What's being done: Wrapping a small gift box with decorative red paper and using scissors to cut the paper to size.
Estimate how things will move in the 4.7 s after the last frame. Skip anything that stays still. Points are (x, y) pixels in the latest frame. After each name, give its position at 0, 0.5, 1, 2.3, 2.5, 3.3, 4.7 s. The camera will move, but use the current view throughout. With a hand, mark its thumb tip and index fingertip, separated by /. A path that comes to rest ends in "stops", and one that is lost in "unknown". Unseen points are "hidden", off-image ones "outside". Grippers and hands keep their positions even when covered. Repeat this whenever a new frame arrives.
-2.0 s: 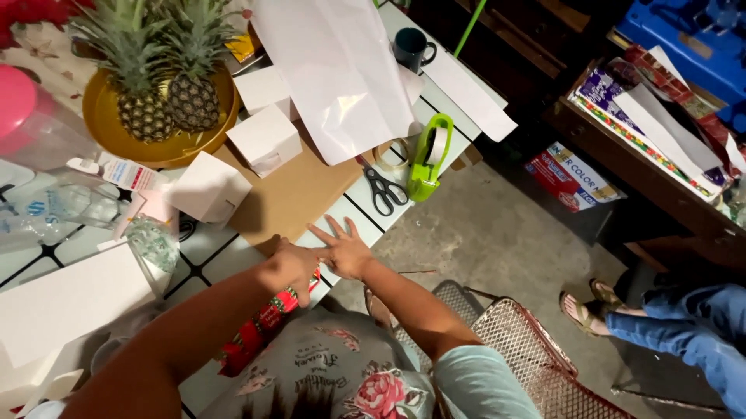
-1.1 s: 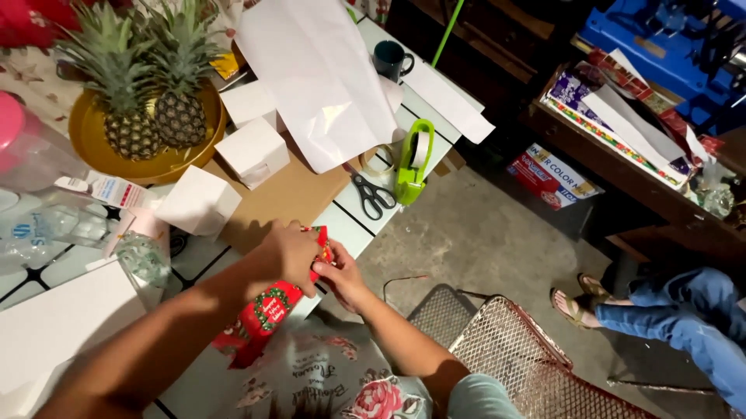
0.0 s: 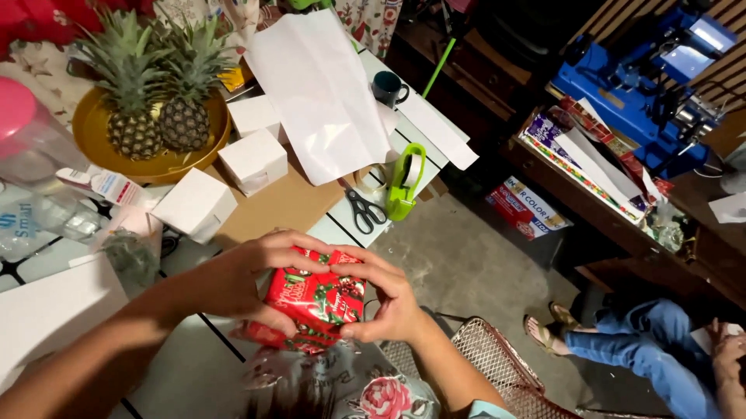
gift box in red Christmas wrapping paper: (310, 298) (299, 283) (288, 264) (258, 297) (255, 298) (283, 256) (278, 262)
left hand: (293, 336)/(329, 273) (286, 323)/(311, 258) (320, 264)/(313, 224) (291, 296)/(291, 259) (288, 295)/(289, 257) (293, 284)/(303, 247) (282, 288)/(282, 229)
right hand: (343, 329)/(334, 271) (358, 281)/(341, 233) (405, 187)/(406, 195) (402, 218)/(401, 227) (400, 218)/(399, 226) (323, 245)/(320, 255) (298, 257)/(303, 258)

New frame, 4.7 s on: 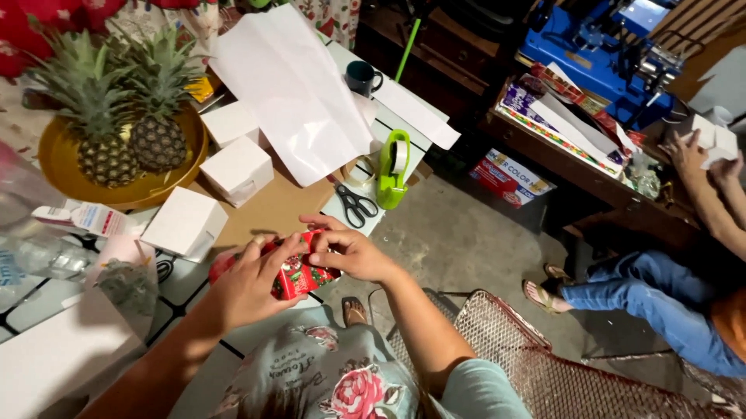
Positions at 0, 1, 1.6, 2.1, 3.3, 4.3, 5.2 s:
gift box in red Christmas wrapping paper: (291, 269) (292, 272) (308, 264) (323, 233) (307, 240) (301, 246) (297, 175)
left hand: (297, 294)/(290, 236) (299, 299)/(298, 241) (311, 299)/(312, 262) (327, 273)/(316, 198) (291, 241)/(293, 237) (318, 301)/(261, 256) (267, 184)/(294, 176)
right hand: (311, 261)/(316, 261) (320, 268)/(342, 265) (345, 268)/(339, 227) (326, 269)/(340, 210) (344, 254)/(339, 237) (327, 279)/(328, 239) (336, 196)/(323, 183)

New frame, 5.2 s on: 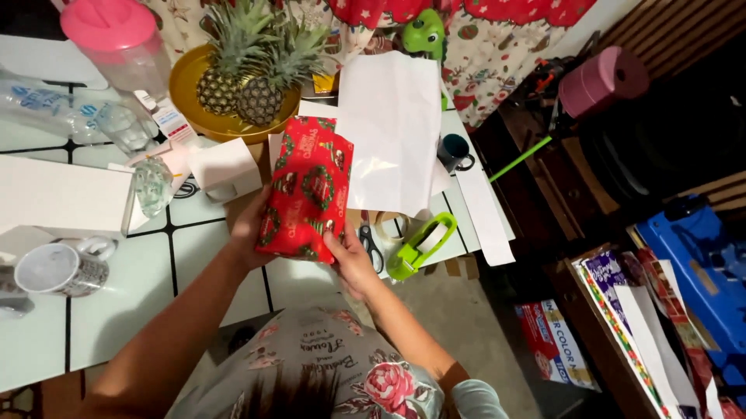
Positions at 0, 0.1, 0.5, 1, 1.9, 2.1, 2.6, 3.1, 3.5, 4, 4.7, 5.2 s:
gift box in red Christmas wrapping paper: (307, 190) (312, 187) (343, 185) (338, 191) (232, 192) (230, 190) (257, 183) (263, 178) (290, 205) (285, 236) (289, 225) (297, 212)
left hand: (271, 179)/(303, 188) (277, 179)/(307, 189) (335, 218)/(314, 185) (307, 209)/(306, 172) (231, 217)/(230, 194) (232, 216)/(235, 197) (245, 225)/(234, 170) (234, 214)/(234, 155) (251, 254)/(246, 175) (260, 263)/(270, 204) (241, 259)/(246, 207) (237, 252)/(216, 181)
right hand: (327, 230)/(330, 212) (337, 225)/(339, 209) (366, 218)/(373, 200) (362, 215)/(329, 213) (318, 231)/(281, 215) (313, 234)/(278, 216) (295, 240)/(278, 222) (272, 239)/(268, 229) (292, 248)/(282, 242) (286, 249)/(284, 243) (301, 244)/(277, 233) (290, 232)/(281, 224)

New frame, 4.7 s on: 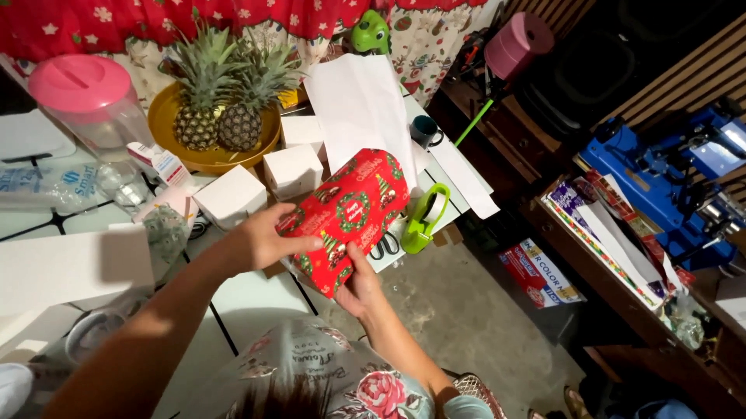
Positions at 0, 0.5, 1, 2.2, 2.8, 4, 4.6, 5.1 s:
gift box in red Christmas wrapping paper: (344, 219) (346, 206) (260, 189) (410, 168) (426, 191) (430, 202) (434, 209) (436, 207)
black-handled scissors: (384, 244) (384, 244) (371, 227) (554, 196) (577, 215) (576, 212) (585, 214) (597, 218)
left hand: (333, 250)/(302, 214) (320, 249)/(268, 199) (207, 210)/(221, 204) (363, 156)/(396, 179) (379, 169)/(402, 199) (389, 178)/(409, 202) (393, 183)/(409, 210) (387, 184)/(399, 204)
right hand: (354, 233)/(324, 233) (341, 226)/(326, 224) (362, 251)/(372, 239) (506, 269)/(497, 225) (531, 289)/(520, 240) (511, 275)/(520, 238) (521, 282)/(516, 244) (535, 286)/(528, 245)

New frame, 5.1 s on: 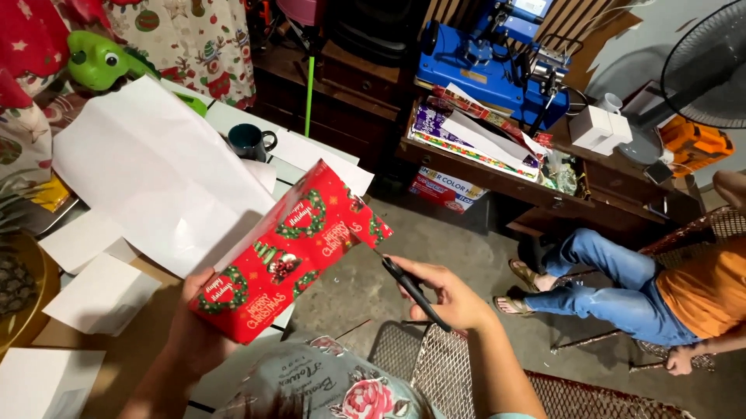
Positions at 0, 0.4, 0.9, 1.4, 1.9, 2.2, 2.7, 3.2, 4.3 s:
gift box in red Christmas wrapping paper: (289, 253) (302, 254) (300, 243) (315, 236) (435, 249) (446, 258) (423, 252) (415, 253) (367, 240)
black-handled scissors: (404, 280) (401, 287) (405, 286) (409, 278) (503, 332) (514, 343) (491, 330) (485, 325) (463, 297)
left hand: (214, 266)/(244, 278) (251, 295)/(257, 282) (260, 316)/(243, 309) (242, 245)/(277, 243) (377, 228)/(397, 234) (390, 230)/(409, 239) (367, 229)/(387, 236) (356, 233)/(376, 236) (313, 267)/(310, 223)
right hand: (410, 316)/(389, 259) (397, 317)/(395, 262) (406, 316)/(393, 274) (409, 310)/(400, 261) (490, 361)/(497, 316) (496, 368)/(511, 322) (477, 355)/(492, 310) (467, 349)/(484, 308) (456, 323)/(457, 283)

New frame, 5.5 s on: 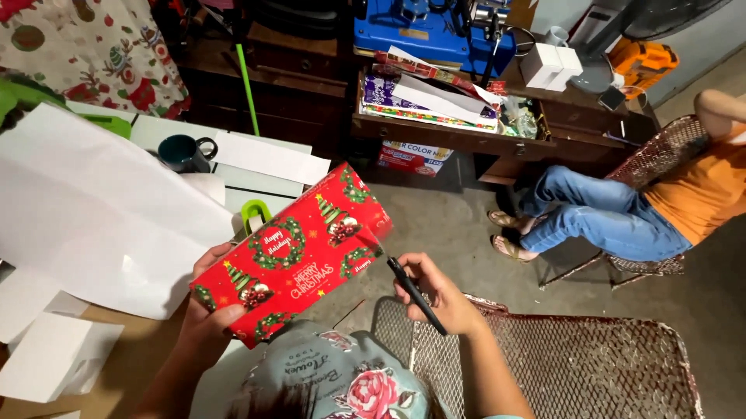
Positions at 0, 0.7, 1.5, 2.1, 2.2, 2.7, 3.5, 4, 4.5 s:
gift box in red Christmas wrapping paper: (291, 256) (306, 255) (302, 253) (316, 249) (316, 247) (317, 250) (316, 270) (318, 270) (300, 256)
black-handled scissors: (406, 282) (411, 277) (421, 286) (429, 283) (428, 283) (424, 283) (429, 295) (429, 297) (434, 304)
left hand: (241, 306)/(230, 251) (257, 311)/(237, 250) (265, 324)/(223, 252) (277, 325)/(226, 253) (277, 324)/(227, 254) (279, 325)/(227, 258) (271, 334)/(238, 297) (264, 343)/(234, 312) (253, 339)/(240, 353)
right hand: (404, 312)/(397, 267) (403, 305)/(404, 263) (414, 317)/(412, 270) (429, 315)/(421, 267) (427, 315)/(419, 268) (419, 315)/(420, 275) (422, 328)/(421, 282) (420, 331)/(423, 293) (431, 338)/(419, 284)

